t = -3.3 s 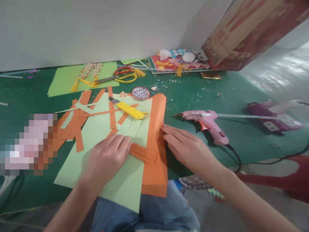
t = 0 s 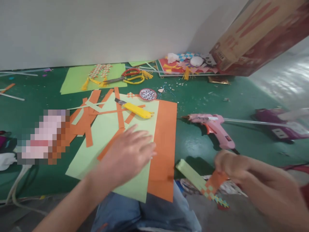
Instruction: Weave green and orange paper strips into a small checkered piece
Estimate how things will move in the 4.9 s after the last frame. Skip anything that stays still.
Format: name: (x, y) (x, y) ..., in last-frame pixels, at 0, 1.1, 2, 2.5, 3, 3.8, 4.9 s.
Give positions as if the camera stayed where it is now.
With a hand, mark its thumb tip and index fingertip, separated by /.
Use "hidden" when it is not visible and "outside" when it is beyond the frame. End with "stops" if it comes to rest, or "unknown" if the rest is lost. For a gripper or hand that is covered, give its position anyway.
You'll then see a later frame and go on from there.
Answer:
green and orange woven paper piece: hidden (168, 183) (161, 141) (169, 143) (178, 146) (145, 152) (138, 144)
left hand: (157, 152)/(156, 147) (153, 85)/(154, 127) (124, 78)/(137, 127) (111, 124)/(110, 149) (80, 173)/(89, 170) (131, 148)/(121, 168) (136, 143)/(130, 144)

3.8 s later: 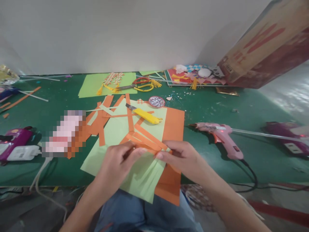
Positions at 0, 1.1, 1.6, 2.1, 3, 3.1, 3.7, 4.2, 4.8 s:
green and orange woven paper piece: (155, 152) (150, 145) (149, 141) (204, 131) (200, 139) (200, 139) (153, 134) (152, 134) (150, 127)
pale green paper sheet: (127, 145) (127, 145) (127, 145) (127, 145) (120, 139) (120, 139) (121, 148) stops
orange paper sheet: (170, 161) (170, 161) (170, 161) (170, 161) (155, 155) stops
left hand: (144, 147)/(134, 165) (148, 143)/(143, 145) (147, 141)/(136, 139) (54, 123)/(39, 121) (114, 169)/(132, 165) (118, 173)/(133, 166) (150, 128)/(149, 131) (155, 128)/(147, 138) (153, 124)/(150, 129)
right hand: (152, 153)/(164, 163) (152, 146)/(160, 160) (163, 139)/(166, 151) (199, 137)/(200, 146) (200, 144)/(193, 147) (200, 144)/(193, 147) (155, 133)/(167, 141) (156, 130)/(161, 139) (160, 126)/(160, 129)

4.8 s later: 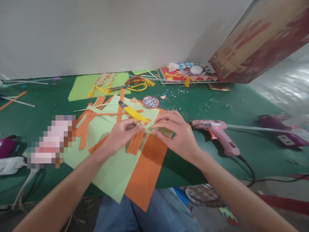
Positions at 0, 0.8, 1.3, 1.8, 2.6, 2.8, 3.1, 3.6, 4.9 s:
green and orange woven paper piece: (144, 130) (144, 128) (144, 131) (145, 132) (147, 133) stops
pink hot glue gun: (216, 129) (216, 129) (216, 129) (216, 129) (215, 128) (217, 125) (199, 123) (184, 124) (187, 123)
left hand: (147, 126)/(144, 131) (149, 129)/(144, 128) (147, 132)/(146, 126) (149, 129)/(146, 136) (150, 130)/(149, 137) (149, 130)/(149, 137) (150, 130)/(149, 138) (149, 132)/(148, 139) (151, 133)/(151, 136)
right hand: (154, 128)/(154, 131) (155, 128)/(159, 134) (152, 130)/(149, 135) (158, 125)/(144, 132) (208, 135)/(220, 142) (211, 133)/(222, 137) (198, 132)/(203, 132) (184, 133)/(185, 127) (187, 133)/(191, 125)

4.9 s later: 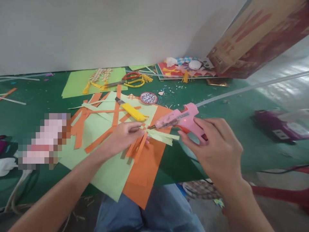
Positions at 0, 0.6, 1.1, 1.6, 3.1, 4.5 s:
green and orange woven paper piece: (145, 131) (145, 132) (144, 132) (144, 133) (145, 138) (146, 141)
pink hot glue gun: (185, 119) (194, 118) (213, 117) (214, 122) stops
yellow utility knife: (131, 110) (131, 110) (131, 110) (131, 110) (131, 110) (145, 100)
left hand: (149, 131)/(149, 133) (149, 129)/(146, 137) (149, 130)/(143, 137) (148, 132)/(143, 139) (147, 139)/(142, 144) (149, 142)/(135, 145)
right hand: (185, 129)/(189, 121) (190, 126)/(199, 122) (207, 125)/(217, 125) (208, 127)/(218, 128) (283, 126)/(266, 132) (156, 105)/(156, 113)

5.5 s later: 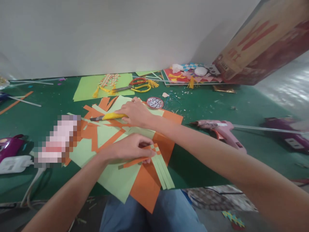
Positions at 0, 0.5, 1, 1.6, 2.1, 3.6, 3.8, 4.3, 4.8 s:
green and orange woven paper piece: (154, 153) (154, 153) (154, 151) (154, 145) (155, 145) (153, 145) (152, 143) (151, 142) (153, 147)
left hand: (156, 154)/(145, 156) (157, 154)/(146, 155) (157, 152)/(147, 155) (156, 146)/(147, 147) (156, 147)/(144, 146) (155, 145)/(146, 147) (153, 144)/(142, 146) (152, 142)/(144, 144) (156, 147)/(148, 150)
right hand: (125, 116)/(115, 114) (127, 113)/(115, 112) (126, 110)/(114, 104) (166, 141)/(163, 146) (165, 146)/(166, 153) (167, 151)/(163, 158) (191, 141)/(194, 154) (195, 143)/(195, 153) (163, 153)/(160, 157)

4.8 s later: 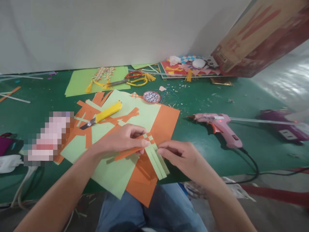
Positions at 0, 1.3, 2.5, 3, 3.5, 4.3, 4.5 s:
green and orange woven paper piece: (148, 142) (153, 135) (155, 140) (155, 139) (157, 138) (158, 136) (159, 144)
left hand: (151, 142)/(143, 145) (153, 137)/(150, 147) (153, 140)/(140, 145) (151, 139)/(146, 142) (150, 137)/(153, 137) (152, 134)/(154, 136) (153, 139)/(156, 139)
right hand: (158, 148)/(155, 153) (164, 141)/(171, 153) (159, 144)/(166, 156) (160, 143)/(168, 155) (163, 142)/(169, 155) (165, 139)/(169, 150) (175, 141)/(167, 145)

